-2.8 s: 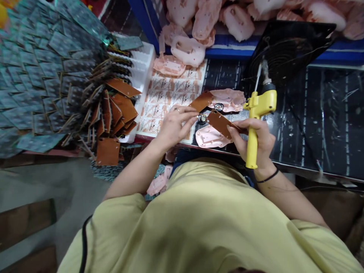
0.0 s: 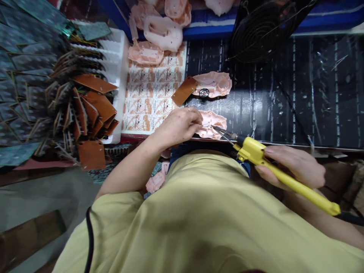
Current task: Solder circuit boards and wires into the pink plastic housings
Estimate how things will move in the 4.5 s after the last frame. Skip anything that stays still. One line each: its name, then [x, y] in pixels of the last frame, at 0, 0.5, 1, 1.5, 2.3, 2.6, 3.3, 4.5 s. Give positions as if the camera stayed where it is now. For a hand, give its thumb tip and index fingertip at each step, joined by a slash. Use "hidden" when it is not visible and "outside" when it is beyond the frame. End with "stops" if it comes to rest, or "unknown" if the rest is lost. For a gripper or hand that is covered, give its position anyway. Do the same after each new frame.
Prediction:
yellow soldering gun: [254, 152] [250, 150] [245, 147] [256, 141] [247, 140] [268, 136] [267, 139] [285, 129]
pink plastic housing: [210, 125] [210, 125] [210, 125] [210, 125] [210, 125] [210, 125] [210, 125] [206, 119]
left hand: [200, 125]/[198, 128] [200, 125]/[199, 128] [200, 125]/[198, 129] [203, 127]/[199, 129] [201, 124]/[199, 127] [200, 125]/[200, 127] [200, 124]/[199, 127] [201, 130]/[203, 107]
right hand: [252, 162]/[262, 151] [249, 162]/[255, 162] [248, 162]/[255, 163] [258, 149]/[279, 132] [245, 154]/[256, 152] [263, 148]/[272, 152] [262, 151]/[274, 149] [281, 143]/[299, 131]

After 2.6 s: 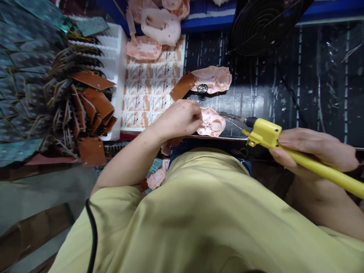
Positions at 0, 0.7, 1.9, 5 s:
yellow soldering gun: [266, 133] [266, 136] [286, 127] [281, 93]
pink plastic housing: [210, 122] [210, 122] [204, 116] hidden
left hand: [198, 122]/[198, 124] [198, 121]/[197, 124] [199, 128]/[201, 104] unknown
right hand: [262, 146]/[270, 150] [261, 149]/[272, 147] [281, 141]/[300, 128] [274, 109]/[303, 91]

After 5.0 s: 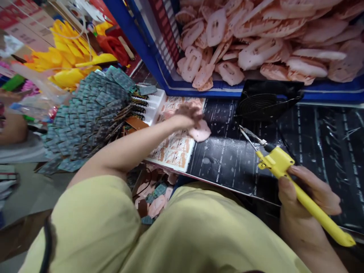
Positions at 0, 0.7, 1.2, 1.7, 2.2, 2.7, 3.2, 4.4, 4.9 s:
yellow soldering gun: [279, 163] [276, 164] [280, 161] [245, 147] [218, 136] [297, 144] [261, 150] [230, 154] [245, 151]
pink plastic housing: [199, 130] [199, 130] [199, 130] [199, 130] [206, 140] [251, 158] [232, 167] [213, 166] [217, 167]
pink plastic housing: [169, 115] [169, 115] [169, 115] [169, 115] [175, 123] [192, 122] [199, 123] [210, 122] [209, 122]
pink plastic housing: [207, 121] [207, 121] [207, 121] [207, 121] [207, 121] [217, 134] [215, 139] [213, 143] [213, 143]
right hand: [274, 173]/[296, 170] [274, 175]/[290, 168] [278, 180]/[296, 166] unknown

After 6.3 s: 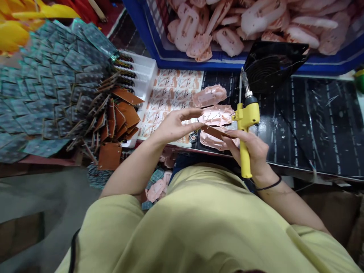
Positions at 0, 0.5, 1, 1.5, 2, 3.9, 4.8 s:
yellow soldering gun: [247, 118] [262, 124] [307, 147] [266, 151] [284, 149] [280, 133] [264, 117]
brown and green circuit board: [216, 133] [206, 138] hidden hidden hidden hidden [195, 143]
brown and green circuit board: [127, 96] [127, 96] [127, 96] [127, 96] [127, 96] [127, 96] [160, 89]
left hand: [207, 126]/[203, 112] [212, 118]/[207, 122] [214, 135]/[215, 136] [215, 135]/[214, 137] [215, 134]/[214, 137] [215, 139]/[215, 140] [147, 80]/[152, 82]
right hand: [226, 138]/[226, 134] [234, 146]/[238, 143] [304, 165]/[324, 139] [267, 162]/[278, 155] [277, 161]/[291, 155] [274, 158]/[291, 127] [247, 141]/[253, 126]

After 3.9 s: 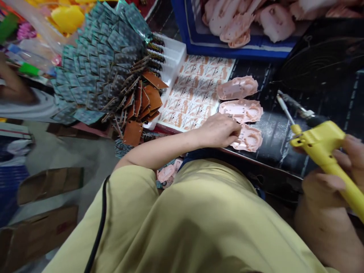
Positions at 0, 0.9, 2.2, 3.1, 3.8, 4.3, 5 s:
yellow soldering gun: [321, 143] [303, 119] [294, 83] [340, 134] [289, 136] [292, 136] [300, 139]
brown and green circuit board: [155, 80] [187, 72] [201, 128] hidden hidden hidden hidden
left hand: [234, 135]/[233, 136] [175, 60]/[180, 64] [230, 102]/[228, 101] [236, 115]/[237, 116] stops
right hand: [305, 170]/[341, 138] [272, 144]/[286, 128] [256, 120]/[262, 106] [332, 160]/outside [282, 151]/[297, 149] [283, 152]/[298, 148] [292, 152]/[324, 133]

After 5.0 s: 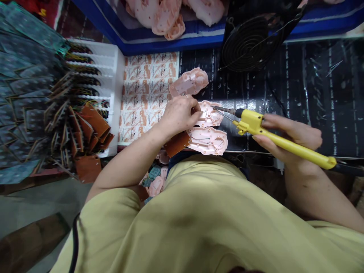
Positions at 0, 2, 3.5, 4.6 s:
yellow soldering gun: [251, 124] [267, 118] [207, 74] [250, 104]
pink plastic housing: [189, 83] [200, 89] [196, 94] [207, 94]
left hand: [197, 114]/[198, 115] [192, 93]/[199, 82] [183, 94]/[190, 94] [196, 92]/[200, 89]
right hand: [250, 136]/[266, 115] [262, 134]/[283, 114] [205, 98]/[205, 92] [247, 118]/[268, 89]

